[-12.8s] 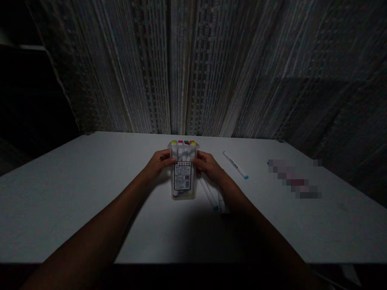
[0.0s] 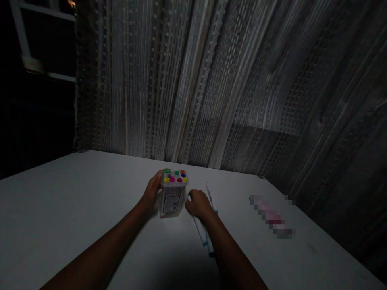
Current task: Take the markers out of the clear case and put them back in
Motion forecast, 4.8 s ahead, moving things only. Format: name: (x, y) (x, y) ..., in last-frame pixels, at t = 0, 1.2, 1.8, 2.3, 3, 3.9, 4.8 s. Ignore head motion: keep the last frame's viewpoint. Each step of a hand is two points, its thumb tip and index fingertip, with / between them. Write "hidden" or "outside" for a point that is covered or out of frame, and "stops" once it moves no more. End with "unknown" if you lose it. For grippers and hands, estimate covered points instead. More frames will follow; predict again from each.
white marker with turquoise cap: (200, 228) (166, 174) (170, 175) stops
right hand: (189, 199)/(188, 196) (171, 170)/(166, 174) (198, 193)/(200, 191) (194, 201)/(196, 196) (193, 205)/(189, 199) stops

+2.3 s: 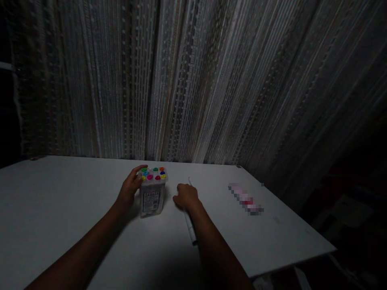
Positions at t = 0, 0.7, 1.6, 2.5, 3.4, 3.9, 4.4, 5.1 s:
right hand: (176, 196)/(179, 191) (175, 200)/(172, 195) stops

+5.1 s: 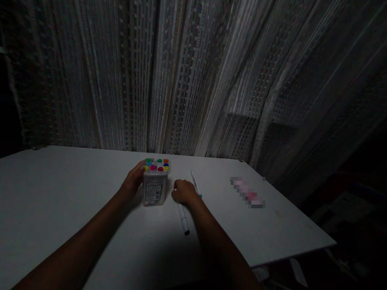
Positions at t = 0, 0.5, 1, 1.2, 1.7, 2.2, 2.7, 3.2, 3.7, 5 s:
white marker with sky-blue cap: (196, 183) (196, 183) (196, 183) (196, 183) (196, 183) (196, 183) (196, 183) (196, 183) (191, 180) (166, 145)
white marker with black cap: (183, 217) (183, 217) (183, 217) (183, 217) (183, 217) (176, 216) (191, 160) (153, 162) (150, 163) (150, 163)
left hand: (145, 166)/(154, 160) (145, 166)/(154, 160) (146, 165)/(155, 161) (146, 165)/(155, 161) (146, 166)/(155, 161) (145, 166)/(156, 162) (145, 167)/(156, 161) (154, 175)/(157, 163) (159, 178)/(157, 162) (159, 177)/(157, 161)
right hand: (175, 192)/(175, 188) (175, 192)/(175, 188) (175, 191)/(175, 188) (175, 192)/(175, 188) (175, 191)/(175, 188) (173, 191)/(174, 187) (201, 146)/(204, 142) (151, 157)/(151, 159) (188, 171)/(190, 173) (166, 136)/(175, 138)

